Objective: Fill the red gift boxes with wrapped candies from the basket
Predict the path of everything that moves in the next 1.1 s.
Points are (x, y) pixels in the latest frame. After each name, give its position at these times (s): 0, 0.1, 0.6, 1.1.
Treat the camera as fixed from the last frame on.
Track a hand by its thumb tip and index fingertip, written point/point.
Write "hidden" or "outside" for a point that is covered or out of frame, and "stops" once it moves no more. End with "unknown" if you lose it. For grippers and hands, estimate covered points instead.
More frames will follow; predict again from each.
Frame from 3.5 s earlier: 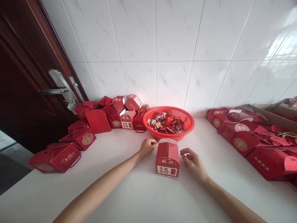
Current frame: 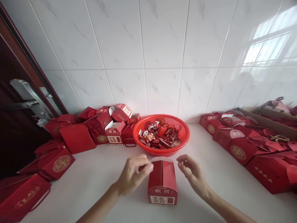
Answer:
left hand: (151, 164)/(147, 178) (157, 170)/(157, 181) (158, 172)/(164, 182) (150, 174)/(155, 172)
right hand: (179, 162)/(177, 165) (176, 164)/(174, 168) (162, 185)/(167, 194) (174, 182)/(175, 180)

